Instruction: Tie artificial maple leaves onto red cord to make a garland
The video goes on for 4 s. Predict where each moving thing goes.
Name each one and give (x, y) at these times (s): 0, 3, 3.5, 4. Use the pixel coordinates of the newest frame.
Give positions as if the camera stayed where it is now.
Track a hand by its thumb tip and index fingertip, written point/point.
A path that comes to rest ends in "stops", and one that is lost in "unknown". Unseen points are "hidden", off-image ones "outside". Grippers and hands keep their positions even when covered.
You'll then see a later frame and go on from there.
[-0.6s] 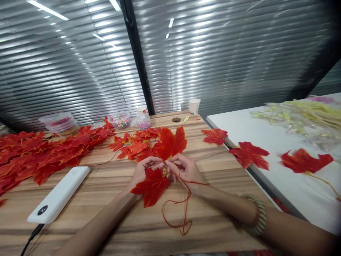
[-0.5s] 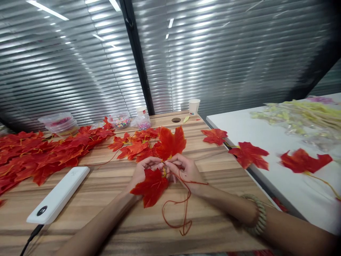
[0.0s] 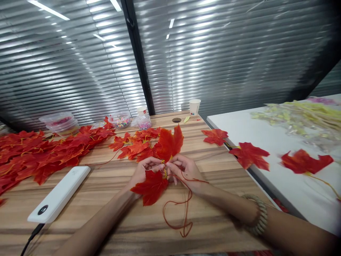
red maple leaf sprig: (160, 164) hidden (133, 145) (138, 143)
red cord: (186, 201) (164, 180) (166, 180) (168, 182)
right hand: (166, 164)/(170, 168) (161, 179)/(164, 174) (168, 160)/(167, 159) (168, 159)/(167, 157)

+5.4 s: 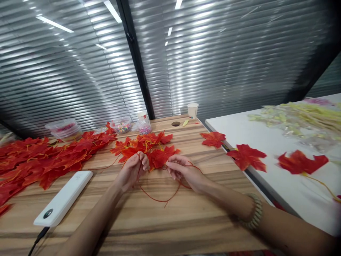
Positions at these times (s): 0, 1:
red cord: (172, 196) (179, 189)
left hand: (143, 156)/(141, 161) (159, 178)/(166, 174)

